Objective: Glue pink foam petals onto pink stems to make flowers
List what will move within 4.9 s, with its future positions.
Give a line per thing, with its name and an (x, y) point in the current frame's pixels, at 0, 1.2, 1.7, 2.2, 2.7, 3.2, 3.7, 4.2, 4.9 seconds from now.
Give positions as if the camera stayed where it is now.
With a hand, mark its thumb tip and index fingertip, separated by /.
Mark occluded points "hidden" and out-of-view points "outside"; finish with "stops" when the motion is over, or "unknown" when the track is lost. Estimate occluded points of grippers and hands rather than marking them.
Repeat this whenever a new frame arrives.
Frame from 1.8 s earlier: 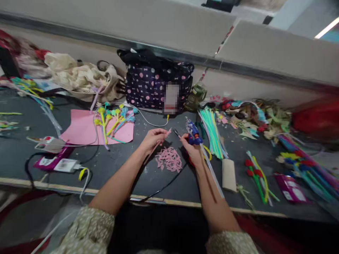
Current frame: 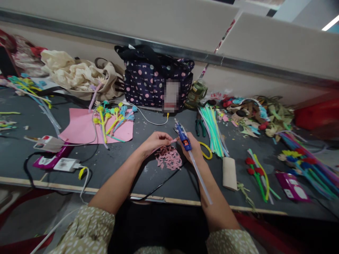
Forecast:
blue hot glue gun: (183, 137) (195, 133) (194, 133) (199, 133) (190, 156) (192, 138) (189, 135) (181, 135) (174, 137)
pink flower stem: (168, 143) (167, 141) (169, 140) (166, 140) (154, 138) stops
left hand: (172, 144)/(172, 142) (172, 140)/(172, 138) (172, 141)/(173, 140) (173, 138)/(171, 139) (162, 126)/(160, 127) stops
right hand: (181, 143)/(179, 140) (185, 136)/(187, 135) (182, 136)/(183, 137) (187, 135)/(189, 135) (181, 165)/(183, 163) (181, 141)/(183, 142) (181, 137)/(179, 142) (175, 142)/(178, 142) (172, 144)/(173, 142)

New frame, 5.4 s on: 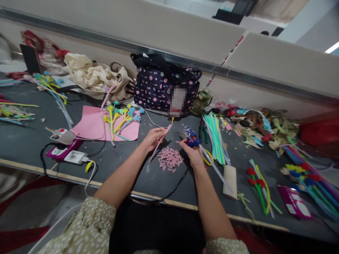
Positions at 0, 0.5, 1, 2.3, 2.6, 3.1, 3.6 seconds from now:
blue hot glue gun: (192, 138) (191, 139) (185, 142) stops
right hand: (181, 142)/(183, 143) (184, 141)/(180, 144) (177, 145)/(176, 149) (177, 145)/(177, 151) (177, 146)/(178, 152) (177, 145)/(179, 153) (177, 146)/(179, 154)

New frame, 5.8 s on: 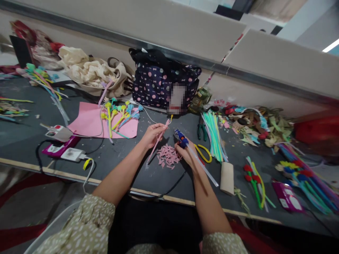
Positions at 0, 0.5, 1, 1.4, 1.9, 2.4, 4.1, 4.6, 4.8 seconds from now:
blue hot glue gun: (181, 139) (177, 140) (194, 138) stops
pink flower stem: (159, 140) (159, 139) (164, 141) (166, 147) (167, 147) (167, 147) (165, 149) stops
left hand: (167, 127)/(166, 129) (165, 127)/(163, 127) (170, 132)/(168, 131) (175, 137)/(174, 137) (176, 138)/(176, 138) (176, 137)/(175, 137) (177, 144)/(175, 143) stops
right hand: (178, 145)/(178, 144) (173, 147)/(175, 146) (182, 139)/(186, 138) (182, 138)/(186, 137) (178, 139)/(181, 137) (180, 138)/(184, 137) stops

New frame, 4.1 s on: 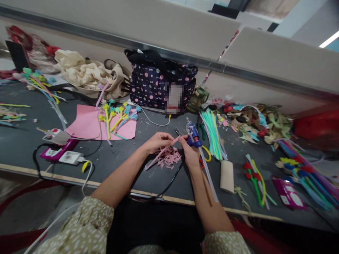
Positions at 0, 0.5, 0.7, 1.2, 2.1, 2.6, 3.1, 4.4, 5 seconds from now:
pink flower stem: (164, 150) (163, 150) (163, 150) (163, 150) (163, 149) (160, 143) (164, 144) (165, 145) (158, 141)
left hand: (175, 143)/(174, 143) (175, 144)/(173, 144) (176, 144)/(173, 144) (174, 143)/(173, 143) (175, 142)/(173, 141) (169, 131)/(168, 131) (175, 139)/(171, 140) (176, 142)/(173, 143) (167, 129)/(166, 130)
right hand: (181, 138)/(182, 138) (181, 138)/(182, 139) (180, 138)/(182, 138) (181, 138)/(183, 139) (183, 137)/(184, 137) (184, 138)/(180, 140) (181, 138)/(182, 137) (181, 138)/(183, 139) (180, 141)/(177, 143)

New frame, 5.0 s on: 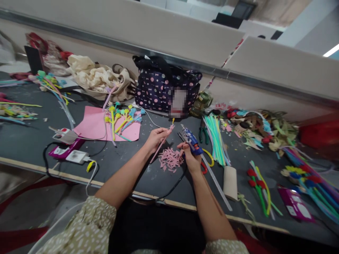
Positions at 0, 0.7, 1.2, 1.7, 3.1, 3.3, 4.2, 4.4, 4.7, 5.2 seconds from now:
blue hot glue gun: (191, 141) (186, 143) (187, 144) (187, 143) (186, 144) (186, 144) (186, 141) (180, 142) (178, 143) (176, 144)
right hand: (184, 144)/(180, 147) (179, 146)/(175, 151) (179, 145)/(178, 152) (179, 144)/(179, 151) (177, 147)/(178, 154) (177, 147)/(178, 153) (180, 145)/(181, 146) (177, 149)/(176, 145) (174, 150)/(175, 147) (173, 151)/(175, 149)

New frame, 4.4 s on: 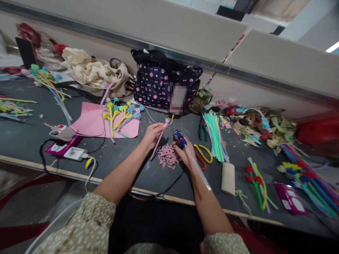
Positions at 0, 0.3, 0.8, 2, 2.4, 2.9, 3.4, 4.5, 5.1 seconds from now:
blue hot glue gun: (180, 139) (177, 140) (175, 140) hidden (195, 136) (198, 137) (200, 138) (196, 137) (195, 137)
pink flower stem: (159, 139) (159, 139) (159, 138) (165, 146) stops
left hand: (167, 126)/(166, 126) (167, 125)/(166, 127) (167, 125)/(165, 127) (175, 136)/(176, 137) (175, 137)/(175, 138) (176, 137)/(174, 138) (177, 140)/(175, 142) stops

